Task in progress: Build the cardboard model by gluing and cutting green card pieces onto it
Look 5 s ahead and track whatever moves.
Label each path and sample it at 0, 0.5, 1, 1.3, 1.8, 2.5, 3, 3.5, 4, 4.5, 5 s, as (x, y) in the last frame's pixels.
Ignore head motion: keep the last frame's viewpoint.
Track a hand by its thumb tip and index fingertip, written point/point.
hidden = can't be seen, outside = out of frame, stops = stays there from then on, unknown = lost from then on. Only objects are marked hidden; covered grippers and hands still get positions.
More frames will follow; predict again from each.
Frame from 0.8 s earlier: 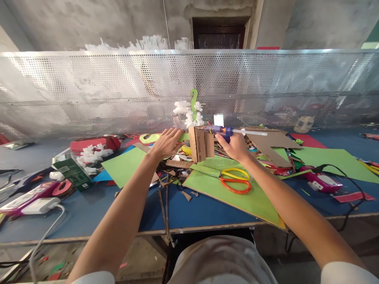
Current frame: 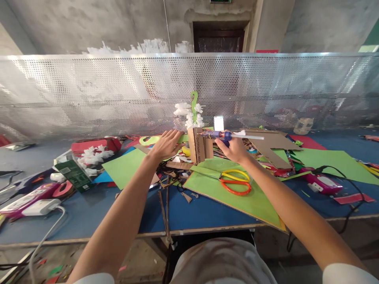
cardboard model with green panels: (195, 144) (190, 139) (191, 140) (188, 138) (187, 137) (187, 137) (186, 136) (187, 137) (187, 137) (188, 137) (190, 141)
blue hot glue gun: (222, 136) (217, 141) (218, 141) (216, 144) (216, 144) (216, 144) (216, 144) (219, 143) (219, 143) (220, 141) (222, 139)
left hand: (184, 144)/(184, 135) (180, 141)/(180, 132) (180, 141)/(180, 133) (178, 140)/(178, 133) (176, 140)/(176, 133) (177, 140)/(176, 133) (177, 140)/(176, 133) (177, 141)/(175, 134) (177, 140)/(175, 133) (177, 141)/(176, 134) (180, 143)/(180, 136)
right hand: (216, 140)/(218, 142) (212, 145)/(221, 152) (212, 145)/(219, 149) (211, 150)/(219, 154) (212, 151)/(218, 154) (211, 151)/(219, 154) (212, 149)/(219, 154) (215, 147)/(223, 152) (214, 149)/(224, 152) (216, 146)/(225, 151) (217, 143)/(224, 150)

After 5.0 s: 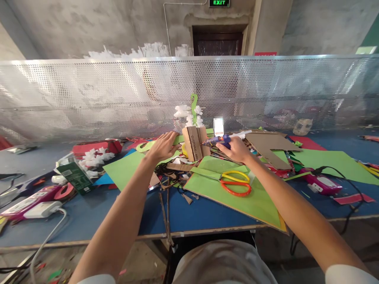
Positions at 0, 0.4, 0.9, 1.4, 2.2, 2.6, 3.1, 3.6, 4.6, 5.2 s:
cardboard model with green panels: (191, 143) (193, 145) (196, 147) (191, 142) (198, 147) (196, 146) (196, 146) (196, 145) (195, 144) (193, 143)
blue hot glue gun: (221, 140) (223, 140) (227, 135) (221, 140) (224, 134) (223, 136) (224, 136) (223, 134) (223, 136) (220, 140)
right hand: (217, 145)/(224, 151) (218, 143)/(223, 145) (221, 138)/(226, 143) (217, 145)/(221, 149) (219, 138)/(222, 144) (218, 140)/(222, 147) (219, 140)/(224, 148) (218, 139)/(223, 147) (218, 139)/(224, 147) (215, 144)/(223, 151)

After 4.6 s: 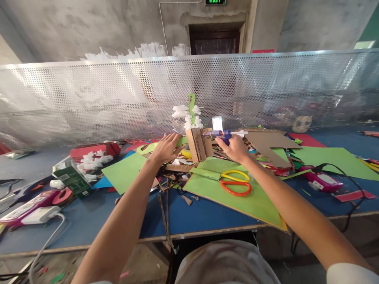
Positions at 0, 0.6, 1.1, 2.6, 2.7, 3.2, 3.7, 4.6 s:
cardboard model with green panels: (194, 144) (192, 143) (192, 143) (190, 140) (189, 140) (189, 139) stops
blue hot glue gun: (221, 135) (218, 139) (220, 137) (218, 140) (216, 143) (218, 142) stops
left hand: (183, 146)/(183, 140) (182, 145)/(181, 138) (182, 144)/(180, 138) (179, 144)/(178, 137) (178, 144)/(178, 137) stops
right hand: (216, 138)/(223, 147) (213, 143)/(222, 151) (214, 141)/(223, 149) (212, 145)/(221, 152) (211, 147)/(221, 153) (212, 146)/(222, 153) (215, 142)/(224, 149) (213, 143)/(221, 151)

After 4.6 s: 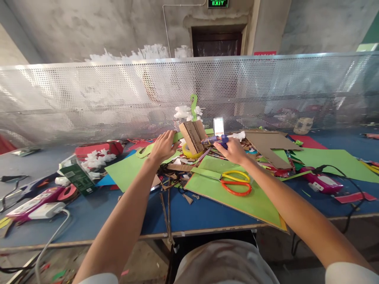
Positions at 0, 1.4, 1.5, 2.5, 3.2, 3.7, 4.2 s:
cardboard model with green panels: (189, 137) (188, 134) (188, 134) (188, 135) (190, 136) (201, 145) (191, 138)
blue hot glue gun: (220, 140) (220, 141) (221, 141) (221, 141) (222, 139) (228, 131) (223, 137)
left hand: (179, 142)/(178, 137) (178, 140)/(176, 134) (177, 140)/(175, 134) (177, 140)/(175, 134) (180, 141)/(178, 135) (190, 146)/(190, 139) (181, 143)/(179, 137)
right hand: (214, 143)/(222, 151) (214, 144)/(223, 151) (215, 144)/(223, 151) (216, 144)/(224, 151) (216, 142)/(224, 149) (221, 135)/(227, 145) (217, 141)/(225, 149)

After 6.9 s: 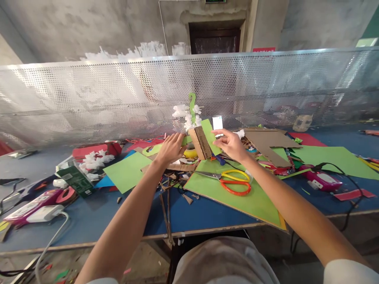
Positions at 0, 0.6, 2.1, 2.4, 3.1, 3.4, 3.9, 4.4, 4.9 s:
cardboard model with green panels: (197, 143) (198, 144) (198, 144) (196, 142) (194, 138) (193, 137) (192, 136) stops
green card strip: (211, 136) (209, 142) (206, 144) (203, 142) (198, 138) (197, 137) (196, 136) stops
right hand: (211, 142)/(210, 135) (209, 146)/(205, 138) (207, 153)/(205, 144) (209, 148)/(205, 141) (208, 153)/(196, 145) (208, 152)/(196, 145) (210, 154)/(203, 146) (210, 150)/(212, 154) (213, 148)/(206, 150)

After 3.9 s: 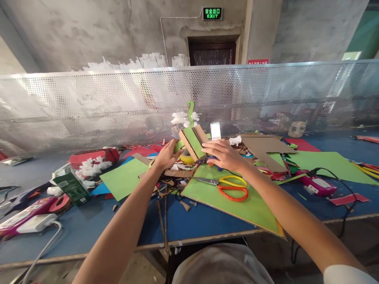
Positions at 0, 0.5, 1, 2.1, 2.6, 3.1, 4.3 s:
green card strip: (194, 142) (195, 140) (194, 140) (196, 139) (197, 139) (190, 135) (191, 137)
left hand: (183, 150)/(180, 143) (182, 148)/(179, 141) (181, 147)/(178, 140) (182, 146)/(179, 138) (183, 146)/(180, 138) (178, 144)/(174, 137) (178, 145)/(174, 137)
right hand: (207, 160)/(200, 152) (207, 156)/(209, 160) (210, 154)/(204, 156) (209, 152)/(210, 156) (202, 157)/(206, 163) (212, 184)/(212, 185) (217, 160)/(218, 163)

